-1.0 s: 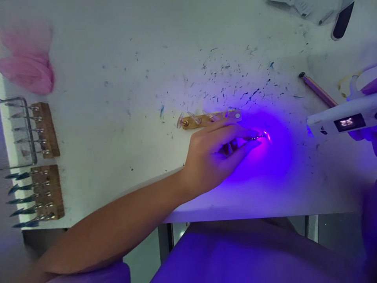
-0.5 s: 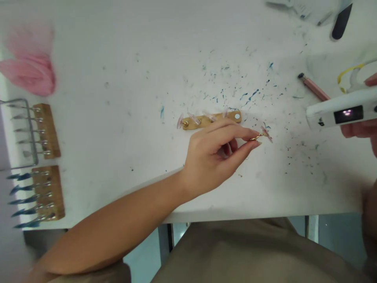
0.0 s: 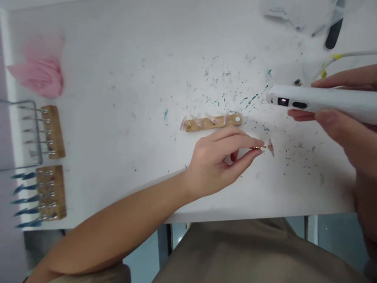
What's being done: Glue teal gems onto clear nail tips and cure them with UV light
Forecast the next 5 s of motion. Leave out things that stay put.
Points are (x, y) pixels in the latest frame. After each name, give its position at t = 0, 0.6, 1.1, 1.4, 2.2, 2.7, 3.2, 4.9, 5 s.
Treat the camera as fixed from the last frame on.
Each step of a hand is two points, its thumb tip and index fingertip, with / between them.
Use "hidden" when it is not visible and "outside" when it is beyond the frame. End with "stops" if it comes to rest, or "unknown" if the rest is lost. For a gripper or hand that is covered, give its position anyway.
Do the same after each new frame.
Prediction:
clear nail tip on gold stand: (269, 147) (272, 151) (262, 146) (265, 151) hidden hidden (303, 122) (321, 99) (327, 100)
clear nail tip on gold stand: (227, 119) (227, 119) (227, 119) (227, 119) (227, 119) (227, 119) (254, 127) (292, 114) (296, 113)
wooden holder strip with clear nail tips: (213, 123) (213, 123) (213, 123) (213, 123) (213, 123) (214, 122) (234, 129) (268, 128) (271, 129)
left hand: (261, 152)/(261, 151) (266, 156)/(266, 156) (277, 157)/(259, 149) (282, 160)/(255, 141) (251, 172)/(240, 68) (209, 135)/(193, 86) (223, 121)/(185, 61) (246, 154)/(238, 99) (250, 161)/(243, 105)

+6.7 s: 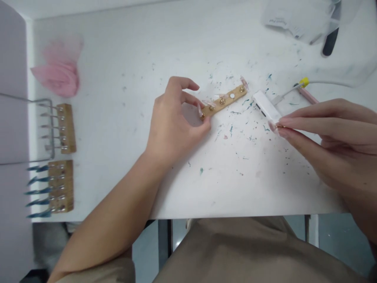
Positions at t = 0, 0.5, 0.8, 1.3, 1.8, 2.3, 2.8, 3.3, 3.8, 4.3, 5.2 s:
clear nail tip on gold stand: (274, 126) (282, 129) (273, 138) (259, 140) (254, 135) (252, 140) (247, 135) (241, 130) (246, 132) stops
pink pen tool with metal ball tip: (309, 96) (309, 96) (309, 96) (309, 96) (309, 96) (309, 96) (313, 104) (298, 113) (264, 133) (260, 139) (256, 148)
right hand: (279, 132)/(278, 123) (280, 134)/(278, 124) (268, 139)/(265, 135) (263, 155)/(249, 143) (265, 159)/(248, 143) (310, 109)/(308, 102) (314, 108)/(319, 98) unknown

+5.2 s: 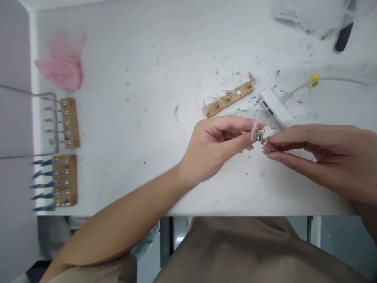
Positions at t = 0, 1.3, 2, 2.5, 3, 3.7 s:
pink pen tool with metal ball tip: (268, 146) (269, 145) (273, 137) (272, 137) (270, 142) (271, 140)
left hand: (283, 140)/(265, 132) (288, 142)/(269, 129) (283, 145)/(264, 133) stops
right hand: (272, 153)/(258, 148) (270, 154)/(257, 147) (275, 152)/(263, 140) (272, 149)/(266, 139) (270, 153)/(261, 144) (272, 154)/(263, 143)

